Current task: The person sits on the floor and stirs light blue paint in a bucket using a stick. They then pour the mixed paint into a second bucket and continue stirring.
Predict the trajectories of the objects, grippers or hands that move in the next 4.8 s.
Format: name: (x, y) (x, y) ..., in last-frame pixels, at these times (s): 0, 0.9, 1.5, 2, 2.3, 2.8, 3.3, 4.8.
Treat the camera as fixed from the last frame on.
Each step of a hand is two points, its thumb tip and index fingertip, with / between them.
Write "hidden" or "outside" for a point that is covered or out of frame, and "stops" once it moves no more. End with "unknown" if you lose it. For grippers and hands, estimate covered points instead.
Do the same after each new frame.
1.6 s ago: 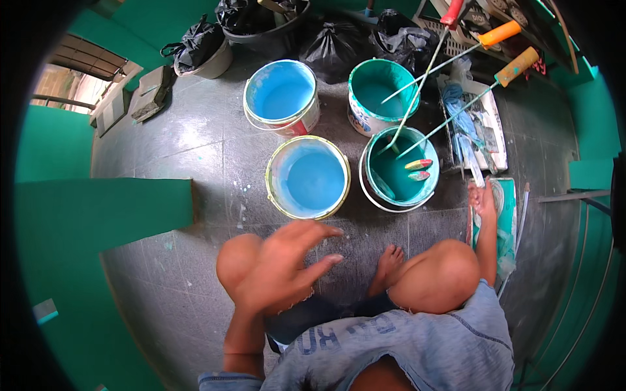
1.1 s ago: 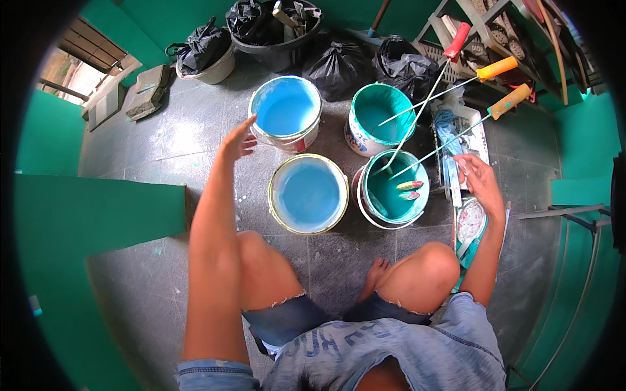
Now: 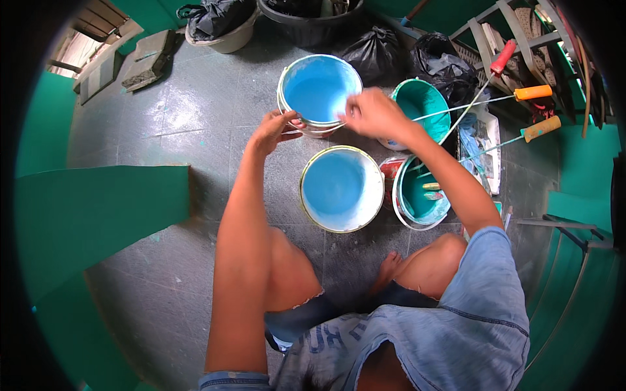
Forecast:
white paint bucket with red label: (318, 94) (333, 98) (333, 98) (333, 98) (333, 98) (333, 98) (333, 90) (430, 154)
yellow-rimmed bucket of light blue paint: (341, 189) (408, 181) (356, 174) (334, 178) (340, 189) stops
left hand: (296, 111)/(299, 117) (291, 114)/(282, 121) (294, 105)/(298, 112) (291, 107)/(296, 113) (290, 107)/(295, 113) (294, 107)/(292, 110) (301, 107)/(294, 105) (275, 132)/(277, 109)
right hand: (341, 116)/(355, 113) (459, 155)/(472, 149) (402, 160)/(406, 160) (369, 167)/(370, 162) (377, 170)/(378, 163) (370, 173)/(372, 168) (350, 55)/(357, 58) (363, 124)/(365, 105)

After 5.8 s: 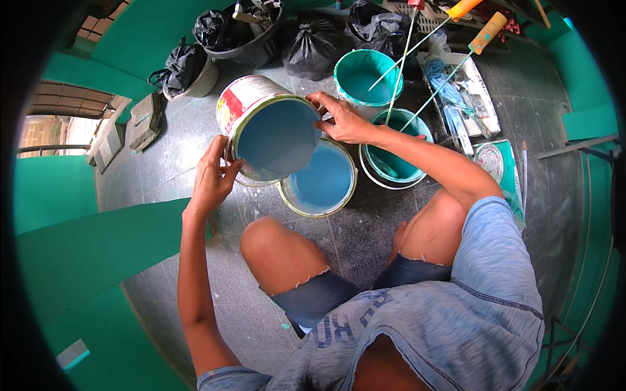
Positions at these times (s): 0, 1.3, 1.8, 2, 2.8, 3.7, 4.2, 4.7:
right hand: (315, 125)/(306, 100) (318, 127)/(310, 103) (319, 129)/(311, 104) (320, 129)/(312, 105) (322, 131)/(314, 107) stops

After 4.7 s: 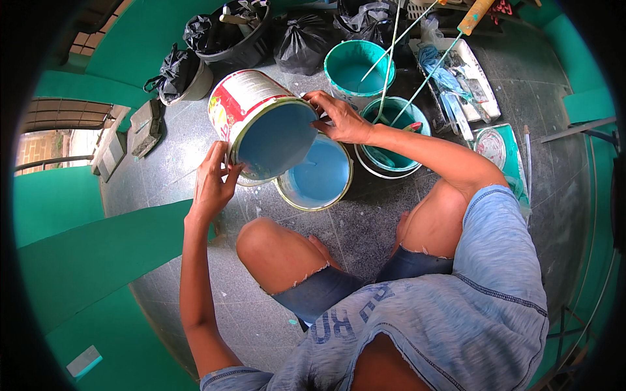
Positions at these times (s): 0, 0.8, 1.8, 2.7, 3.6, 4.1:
right hand: (316, 126)/(306, 103) (316, 126)/(308, 104) (302, 116)/(298, 94) (293, 106)/(296, 91) (290, 101)/(300, 92) (283, 95)/(297, 92)

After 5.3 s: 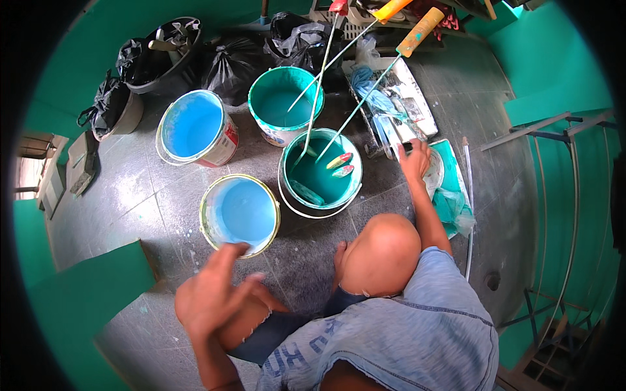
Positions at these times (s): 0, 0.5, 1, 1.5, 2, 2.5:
paint-covered stirring stick: (405, 121) (408, 120) (245, 204) (249, 212) (248, 206) (251, 188)
left hand: (257, 276)/(243, 251) (261, 289)/(245, 276) (272, 303)/(257, 291) (265, 303)/(253, 291) stops
right hand: (399, 146)/(411, 141) (428, 133)/(432, 126) (247, 205)/(247, 204) (247, 218)/(249, 217) (245, 209)/(247, 207) (253, 192)/(253, 191)

